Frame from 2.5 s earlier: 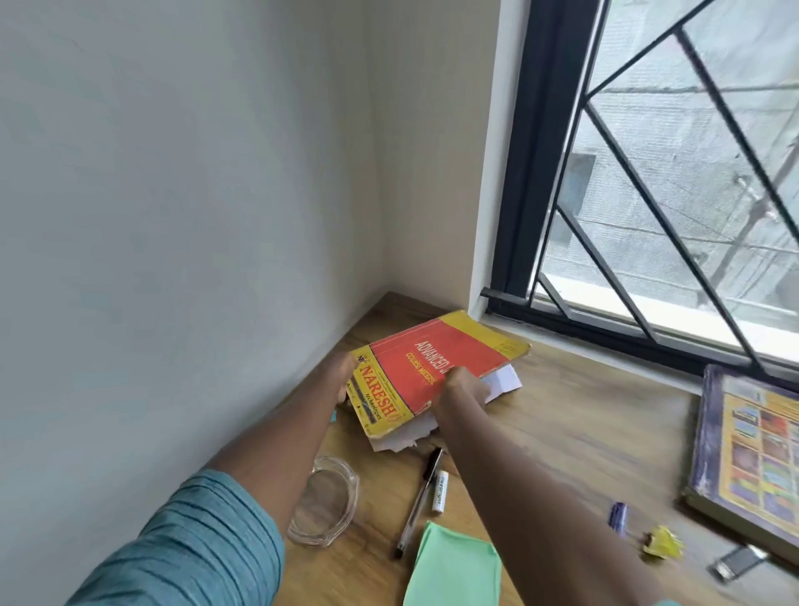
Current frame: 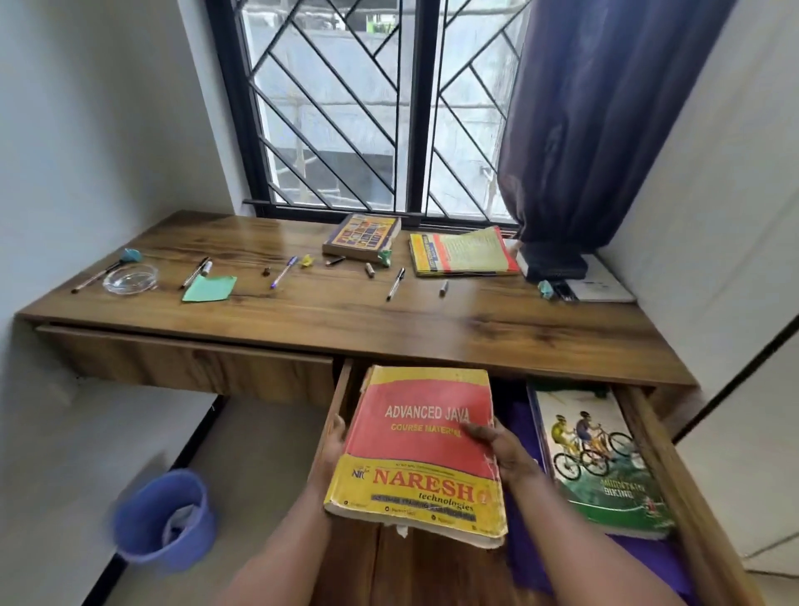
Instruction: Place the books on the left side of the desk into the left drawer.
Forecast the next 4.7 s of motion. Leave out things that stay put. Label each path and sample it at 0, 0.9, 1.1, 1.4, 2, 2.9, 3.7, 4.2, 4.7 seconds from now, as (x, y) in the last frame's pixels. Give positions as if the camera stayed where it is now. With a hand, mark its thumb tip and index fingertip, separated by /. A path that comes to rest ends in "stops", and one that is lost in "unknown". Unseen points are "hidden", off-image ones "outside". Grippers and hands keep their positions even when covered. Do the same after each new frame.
red and yellow Advanced Java book: (421, 444) (406, 436) stops
blue and yellow Core Java book: (463, 252) (463, 252) (463, 252) (463, 252) (463, 252) (463, 252) (462, 231) (461, 217) (406, 196)
left hand: (354, 428)/(368, 455) (367, 449)/(362, 416) (377, 456)/(358, 425) (362, 452)/(374, 433) (318, 350)/(318, 328) (372, 266)/(382, 256) unknown
right hand: (453, 430)/(459, 413) (430, 421)/(438, 417) (426, 420)/(438, 418) (423, 435)/(444, 408) (351, 348)/(362, 339) (406, 264)/(411, 268) unknown

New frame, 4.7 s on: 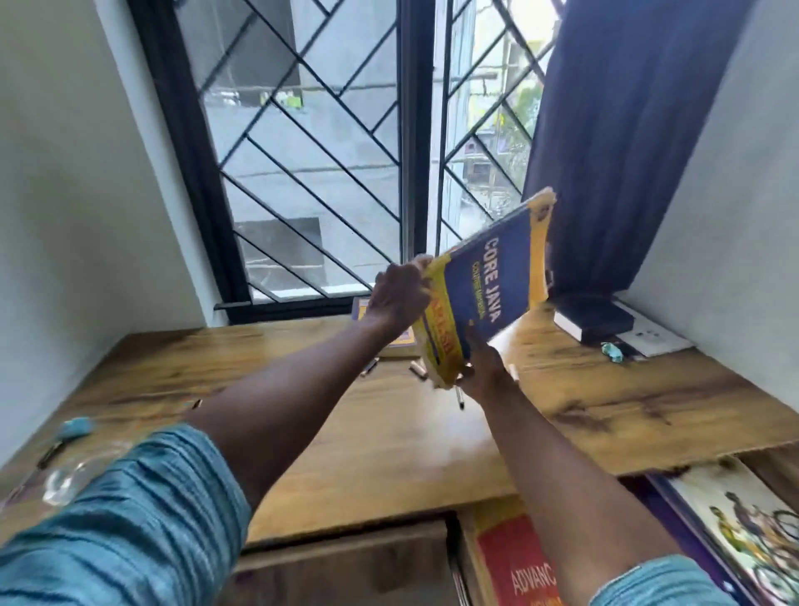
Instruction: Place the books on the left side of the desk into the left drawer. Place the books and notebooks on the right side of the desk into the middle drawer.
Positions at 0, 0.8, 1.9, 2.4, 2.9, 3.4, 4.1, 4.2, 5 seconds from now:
blue and yellow Core Java book: (484, 287) (643, 553) outside outside (584, 581) stops
left hand: (425, 280)/(435, 265) outside/(568, 597) outside outside (461, 568)/(444, 513) (365, 472)/(355, 426) (349, 328)/(343, 333) (353, 331)/(354, 338) (366, 321)/(367, 326)
right hand: (466, 328)/(455, 333) (716, 604)/(700, 560) outside/(621, 587) (628, 600)/(630, 582) (492, 518)/(490, 507) (397, 441)/(403, 431) (398, 317)/(405, 322) (398, 318)/(409, 324) (398, 308)/(402, 323)

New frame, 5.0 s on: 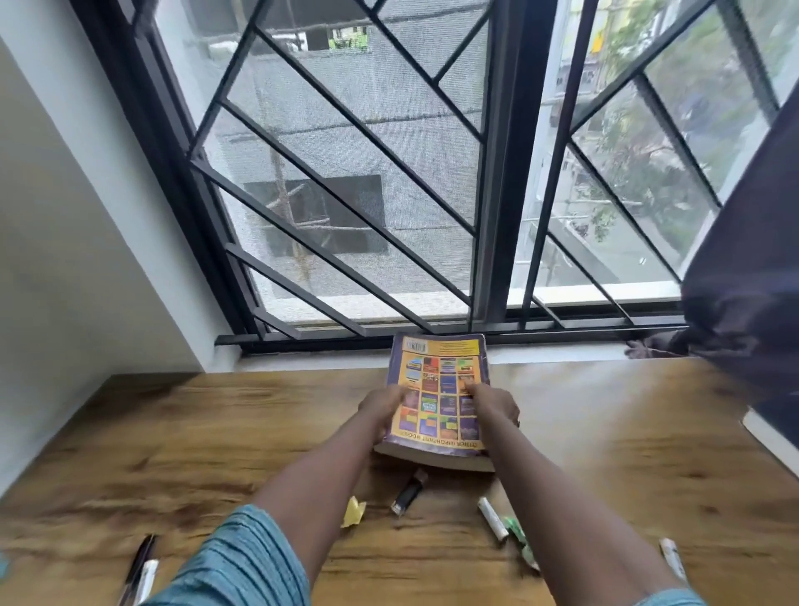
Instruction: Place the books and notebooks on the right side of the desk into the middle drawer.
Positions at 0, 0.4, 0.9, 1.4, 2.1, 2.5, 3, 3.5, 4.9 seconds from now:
purple Quantitative Aptitude book: (437, 397) (425, 324) (294, 314) outside outside outside outside outside hidden
dark blue dictionary: (777, 431) (777, 431) (777, 431) (777, 431) (777, 431) (777, 431) (777, 431) (777, 431) outside
left hand: (412, 400)/(413, 400) (371, 329)/(372, 349) (29, 434)/(202, 365) outside unknown
right hand: (464, 379)/(468, 402) (459, 320)/(474, 342) (348, 363)/(367, 326) outside unknown

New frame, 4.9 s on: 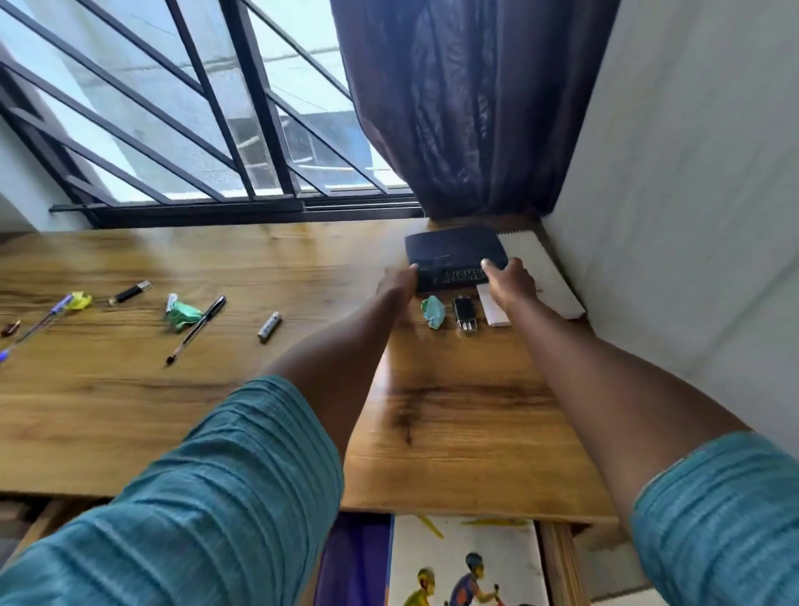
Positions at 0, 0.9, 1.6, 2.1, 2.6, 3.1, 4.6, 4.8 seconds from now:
dark blue dictionary: (456, 256) (445, 265) (363, 326) (281, 554) outside (321, 559) outside outside
left hand: (419, 268)/(413, 279) (387, 254)/(388, 260) (312, 357)/(300, 327) outside outside outside/(262, 595) outside outside
right hand: (487, 257)/(508, 265) (486, 235)/(486, 245) (437, 342)/(438, 339) (275, 537)/(250, 569) outside (313, 556)/(327, 549) outside outside

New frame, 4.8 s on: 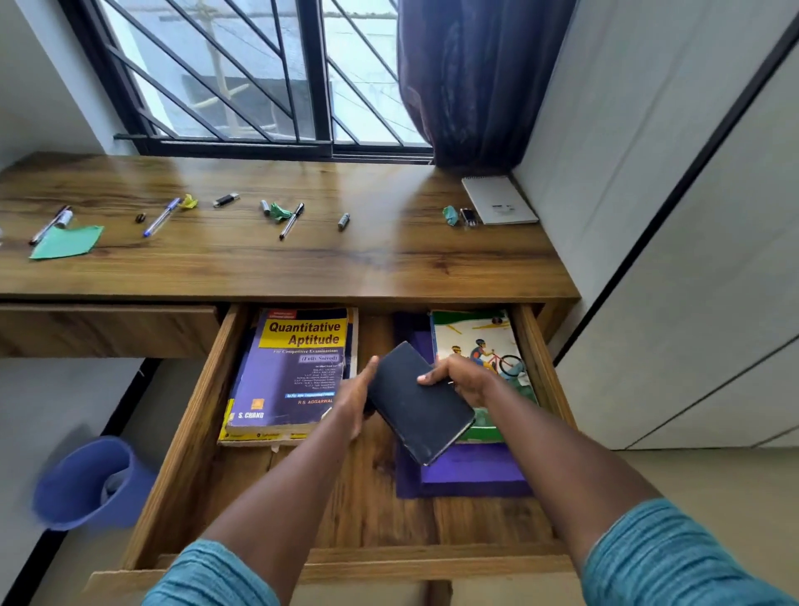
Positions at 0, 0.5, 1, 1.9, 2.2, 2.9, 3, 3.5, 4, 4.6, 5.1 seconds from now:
dark blue dictionary: (418, 402) (490, 493) (506, 501) (497, 467) stops
spiral notepad with black cover and white back: (498, 200) (498, 200) (498, 200) (498, 200) (498, 200) (495, 196) (494, 198) (497, 198) (451, 146) (411, 259) (448, 373)
left hand: (382, 359)/(384, 381) (447, 478)/(436, 501) (460, 478)/(448, 497) (447, 353)/(450, 355) (476, 271)/(477, 266) (504, 220)/(491, 222) (500, 222)/(488, 224) (496, 223)/(489, 226) (477, 128)/(483, 151) (402, 253)/(397, 241) (433, 373)/(434, 366)
right hand: (419, 387)/(416, 389) (472, 455)/(469, 446) (473, 437)/(490, 445) (487, 362)/(486, 366) (505, 276)/(502, 280) (513, 205)/(518, 208) (513, 209)/(522, 210) (520, 195)/(527, 197) (488, 168)/(495, 166) (445, 246)/(446, 239) (469, 389)/(479, 374)

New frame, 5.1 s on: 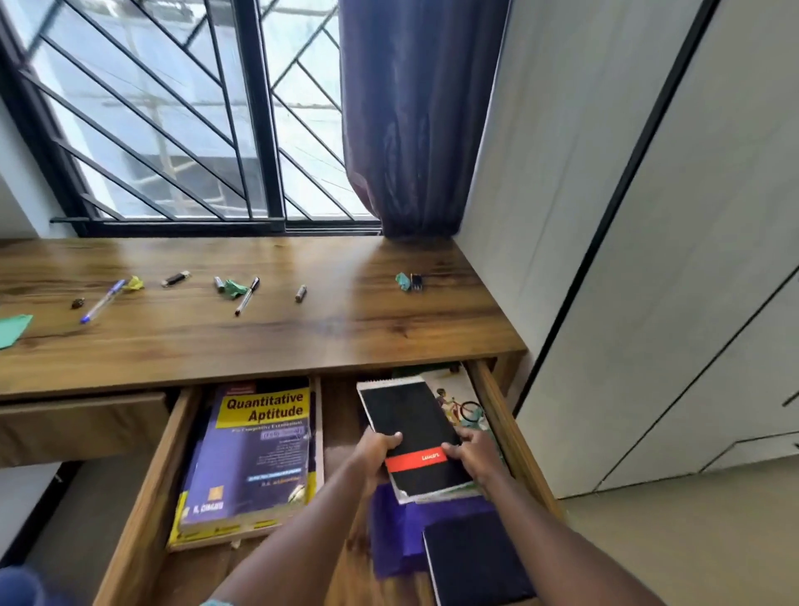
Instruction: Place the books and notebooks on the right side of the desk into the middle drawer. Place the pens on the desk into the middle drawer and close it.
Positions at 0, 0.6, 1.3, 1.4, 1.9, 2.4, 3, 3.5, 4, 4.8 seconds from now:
spiral notepad with black cover and white back: (416, 436) (444, 422) (449, 411) stops
blue capped pen: (102, 301) (102, 301) (102, 301) (102, 301) (102, 301) (102, 301) (102, 301) (106, 296) (117, 311) (250, 554)
black capped pen: (247, 296) (247, 296) (247, 296) (247, 296) (247, 296) (247, 296) (247, 296) (248, 290) (268, 306) (252, 605)
left hand: (402, 439)/(402, 432) (438, 469)/(421, 434) (408, 444)/(401, 435) (381, 435)/(376, 422) (204, 456)/(201, 432) (71, 442)/(74, 413) (106, 352)/(89, 332) (96, 305)/(84, 307) (100, 328)/(84, 325) outside/(216, 593)
right hand: (439, 452)/(447, 435) (472, 425)/(479, 420) (423, 418)/(421, 415) (401, 418)/(399, 420) (237, 470)/(238, 453) (130, 428)/(136, 421) (216, 324)/(224, 315) (249, 302)/(251, 300) (260, 316)/(266, 317) (254, 537)/(295, 514)

